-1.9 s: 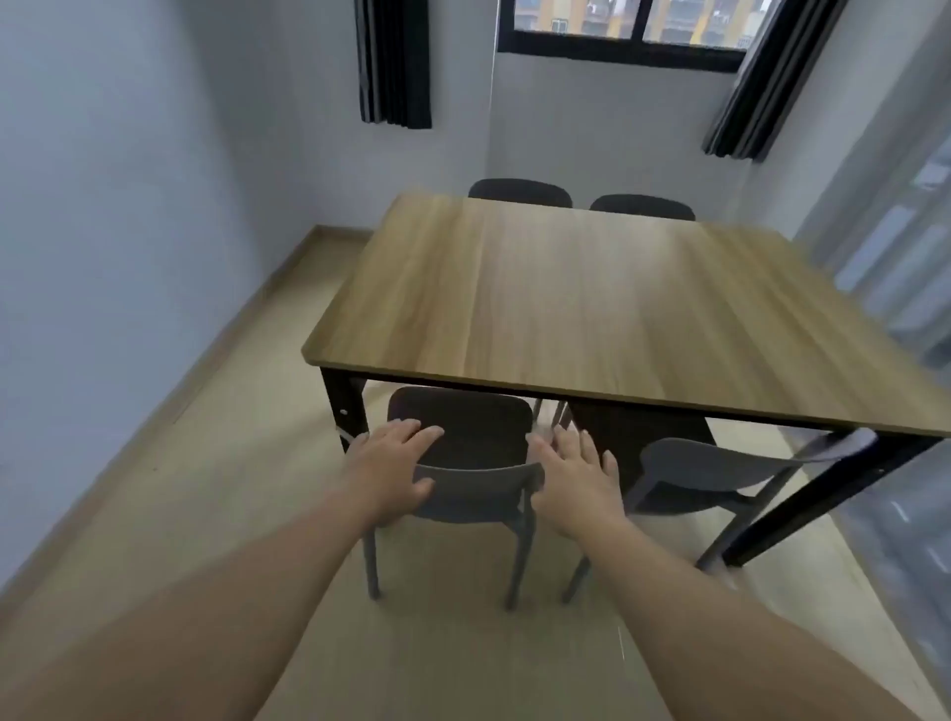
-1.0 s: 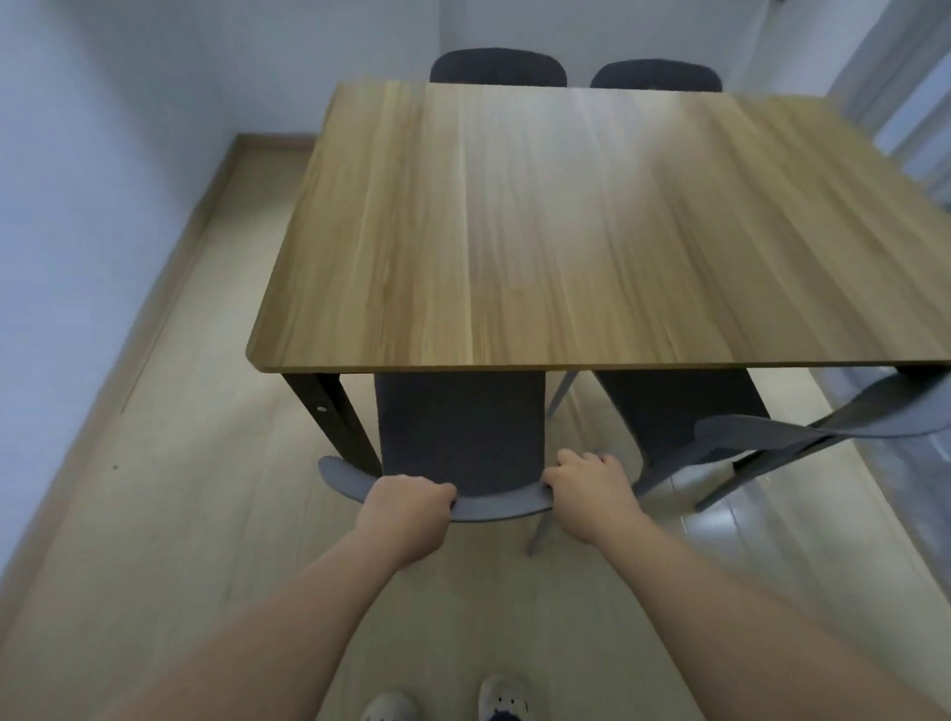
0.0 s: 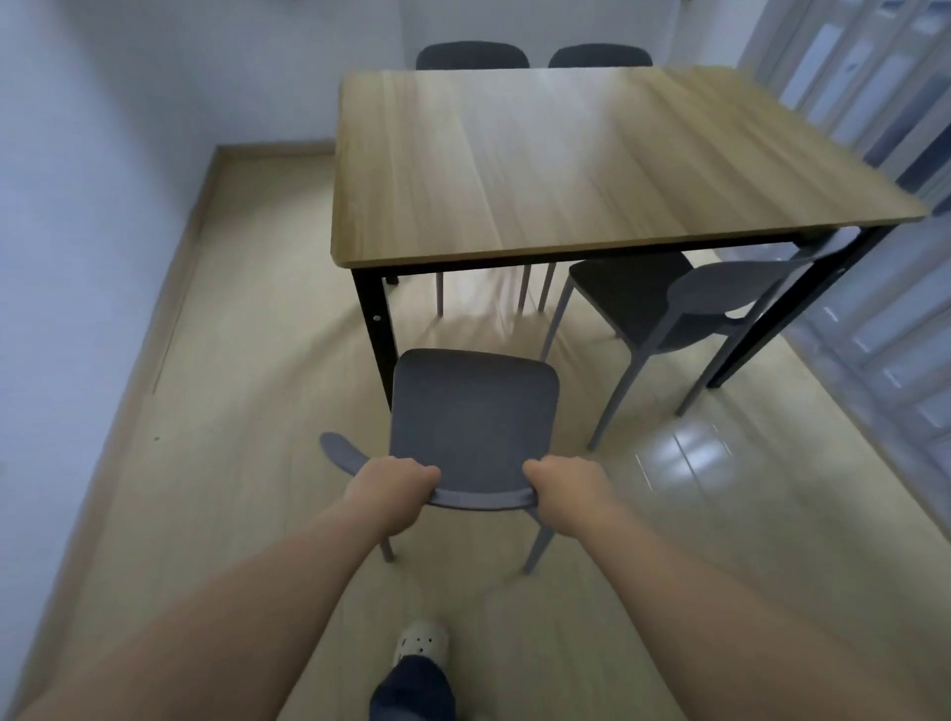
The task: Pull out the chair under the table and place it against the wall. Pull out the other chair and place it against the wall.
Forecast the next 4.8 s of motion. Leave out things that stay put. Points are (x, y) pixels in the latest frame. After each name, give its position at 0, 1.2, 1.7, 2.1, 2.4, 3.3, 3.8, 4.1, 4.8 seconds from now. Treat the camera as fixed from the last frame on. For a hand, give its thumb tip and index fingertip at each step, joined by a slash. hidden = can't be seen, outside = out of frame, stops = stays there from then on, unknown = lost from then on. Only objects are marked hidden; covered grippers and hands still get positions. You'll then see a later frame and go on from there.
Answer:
gray plastic chair: (470, 449) (321, 487) (311, 500) (254, 512) (170, 548) (62, 596) (122, 539) stops
left hand: (411, 479)/(417, 481) (68, 527)/(87, 521) (68, 510)/(70, 504) outside outside outside outside outside (503, 371)/(508, 369)
right hand: (540, 486)/(532, 484) (168, 536)/(164, 540) (187, 497)/(197, 504) (98, 470)/(116, 474) outside outside outside outside (577, 419)/(564, 423)

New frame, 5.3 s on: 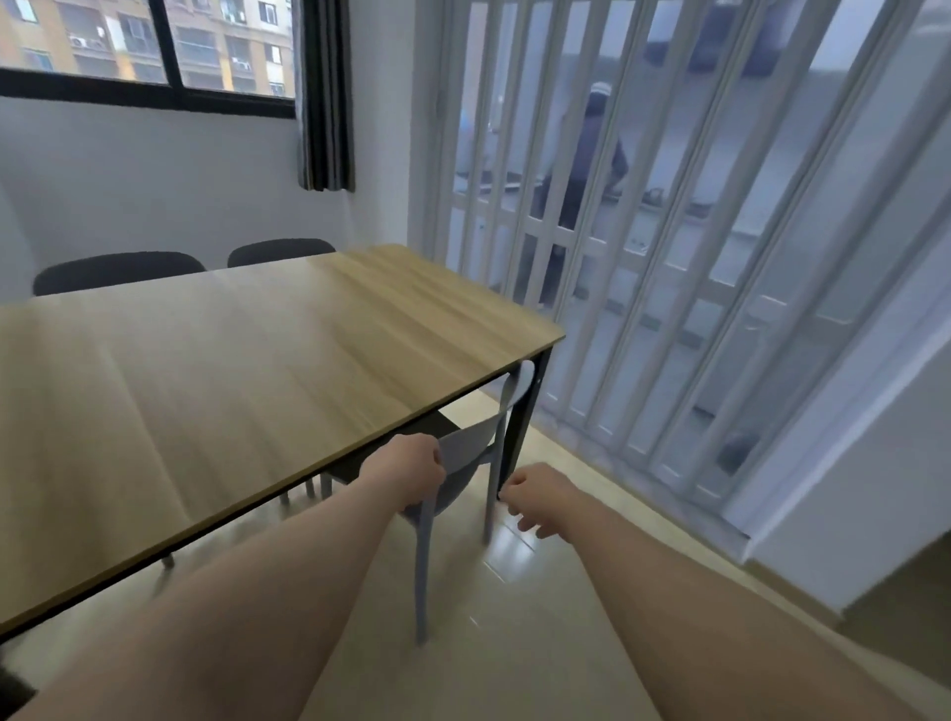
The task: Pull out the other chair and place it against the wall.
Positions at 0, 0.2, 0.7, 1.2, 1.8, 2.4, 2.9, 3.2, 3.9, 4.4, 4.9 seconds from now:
gray plastic chair: (443, 473) (443, 473) (460, 454) (444, 470) (436, 484) (452, 553) (471, 635) (434, 715) outside outside outside
left hand: (433, 460)/(436, 468) (445, 412)/(446, 416) (485, 404)/(480, 407) (514, 412)/(495, 420) (473, 459)/(474, 457) (492, 578)/(491, 577) outside outside outside outside outside
right hand: (509, 485)/(502, 493) (497, 432)/(490, 442) (506, 394)/(502, 395) (523, 407)/(509, 403) (509, 434)/(506, 431) (551, 550)/(550, 551) (601, 699)/(588, 702) outside outside outside outside

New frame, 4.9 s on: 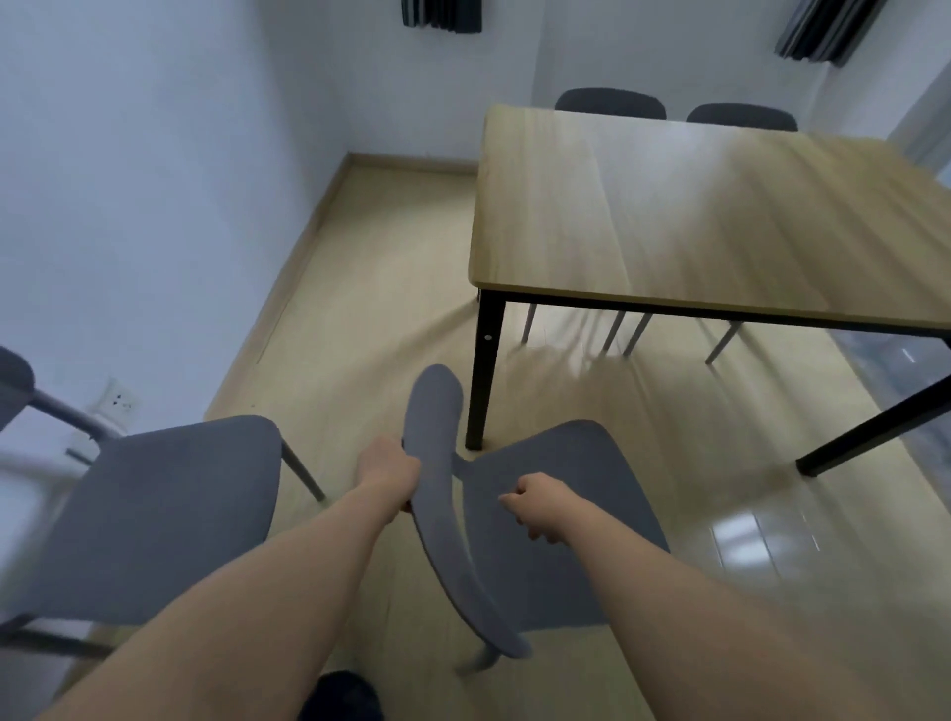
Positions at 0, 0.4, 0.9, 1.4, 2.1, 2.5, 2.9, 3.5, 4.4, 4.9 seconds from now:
gray plastic chair: (505, 535) (361, 460) (345, 397) (341, 346) (281, 305) (225, 290) (182, 285) (141, 293) (263, 430) (263, 430)
left hand: (404, 462)/(409, 462) (306, 352)/(312, 354) (321, 281)/(321, 282) (328, 256)/(324, 255) (264, 228)/(256, 231) (177, 220)/(168, 225) (104, 240)/(95, 239) (37, 250)/(19, 250) (19, 239)/(19, 233) (223, 160)/(237, 169)
right hand: (503, 492)/(511, 507) (373, 413)/(376, 424) (371, 343)/(384, 350) (367, 296)/(378, 305) (311, 266)/(324, 278) (257, 248)/(266, 260) (202, 253)/(192, 248) (161, 255)/(160, 257) (140, 250)/(141, 254) (271, 180)/(274, 192)

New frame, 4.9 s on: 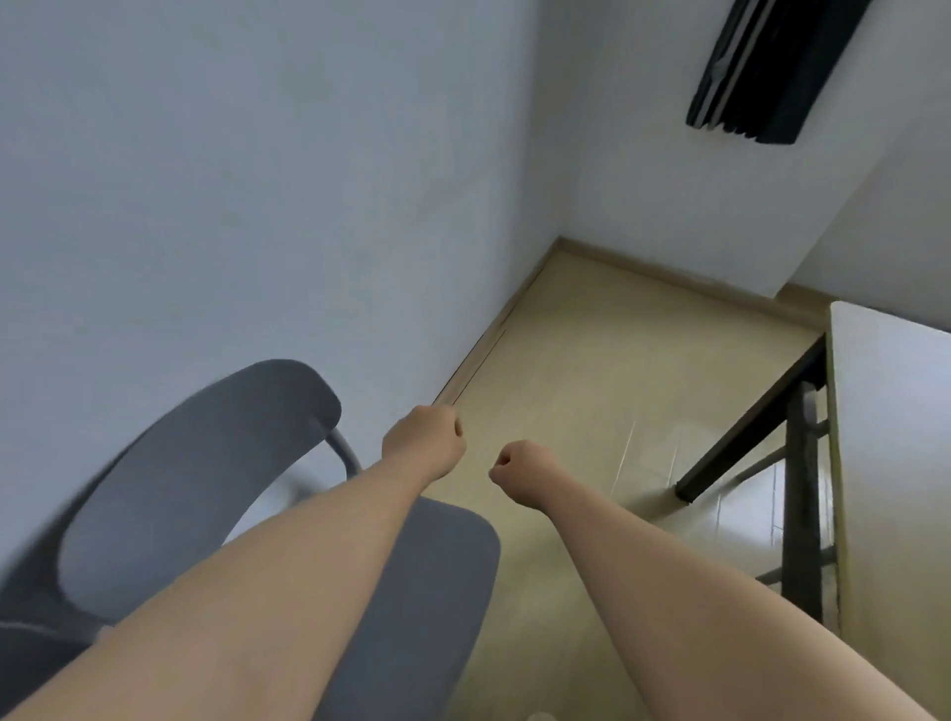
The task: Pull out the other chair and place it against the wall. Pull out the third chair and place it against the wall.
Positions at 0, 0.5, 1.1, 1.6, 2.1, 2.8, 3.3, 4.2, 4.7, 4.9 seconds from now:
gray plastic chair: outside outside outside outside outside outside outside outside (908, 268) (887, 257)
left hand: (442, 431)/(457, 435) (657, 354)/(657, 365) (710, 209)/(710, 221) (835, 187)/(833, 200) outside outside outside outside (898, 249)/(893, 261) (877, 239)/(873, 251)
right hand: (501, 468)/(496, 470) (716, 393)/(710, 398) (742, 233)/(735, 237) (861, 213)/(845, 221) outside outside outside outside (867, 249)/(868, 262) (848, 239)/(850, 252)

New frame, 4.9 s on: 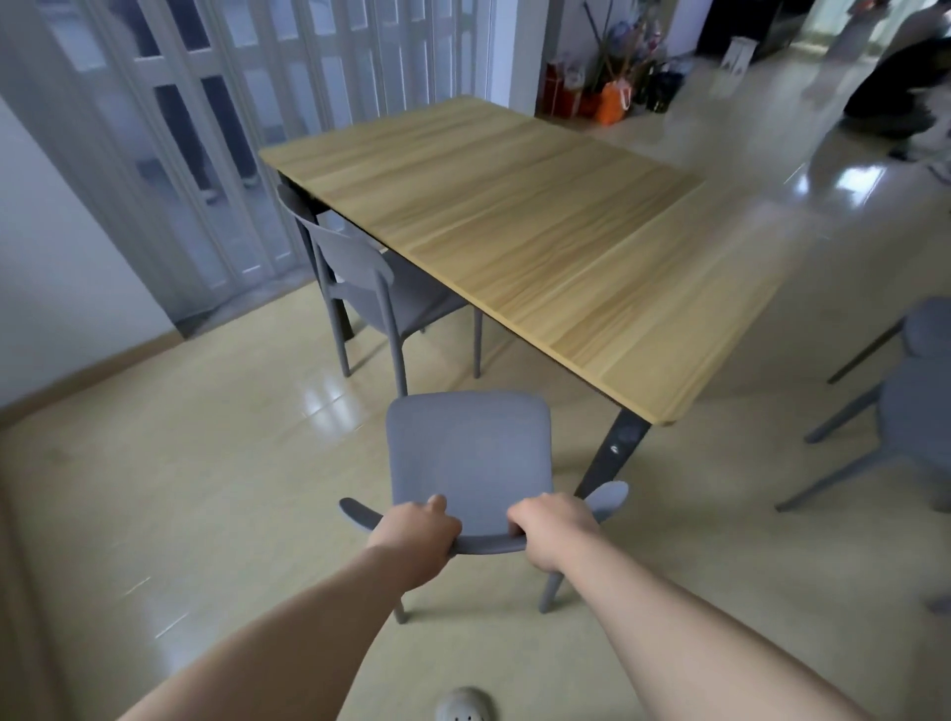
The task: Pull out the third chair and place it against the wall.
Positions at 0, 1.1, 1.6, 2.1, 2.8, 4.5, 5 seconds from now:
gray plastic chair: (470, 483) (486, 620) (492, 613) (658, 672) outside outside outside
left hand: (444, 528)/(438, 528) (453, 720)/(466, 709) (477, 685)/(485, 690) outside outside outside outside
right hand: (539, 523)/(513, 522) outside/(586, 717) outside/(521, 708) outside outside outside outside

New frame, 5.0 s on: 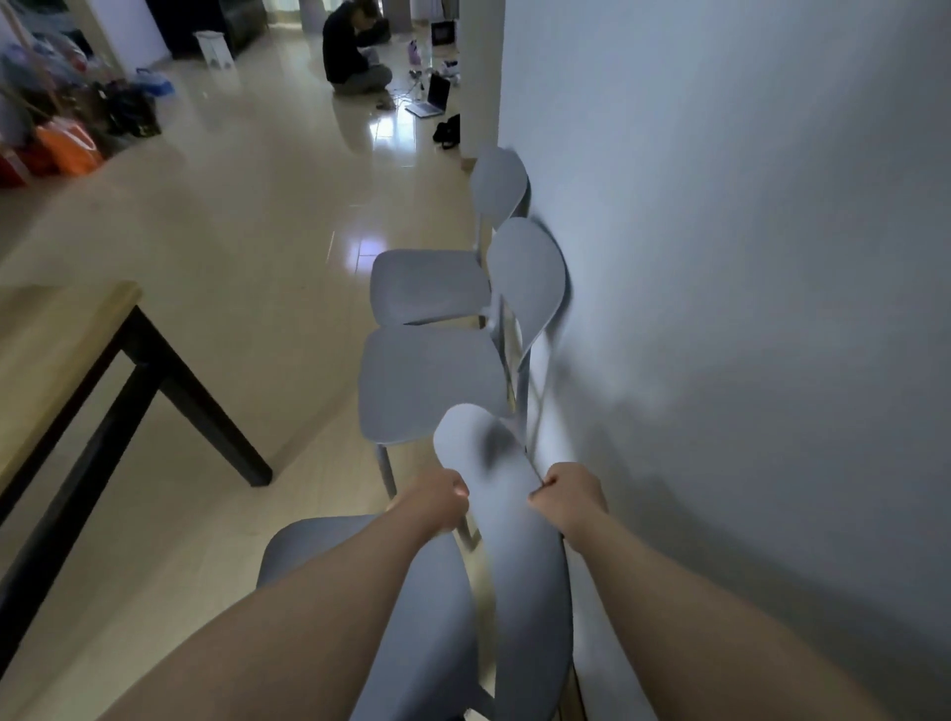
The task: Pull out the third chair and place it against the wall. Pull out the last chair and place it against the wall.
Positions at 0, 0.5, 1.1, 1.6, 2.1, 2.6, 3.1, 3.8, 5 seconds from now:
gray plastic chair: (446, 617) (468, 504) (498, 528) (499, 534) (501, 519) (498, 589) (498, 589) (498, 589) hidden
left hand: (449, 496)/(466, 504) (481, 392)/(488, 399) (537, 407)/(541, 412) (529, 414)/(527, 425) (523, 394)/(524, 402) (458, 507)/(470, 510) outside unknown
right hand: (545, 495)/(552, 500) (553, 406)/(561, 401) (600, 450)/(609, 443) (644, 427)/(641, 433) (597, 392)/(598, 390) (573, 505)/(570, 495) outside unknown

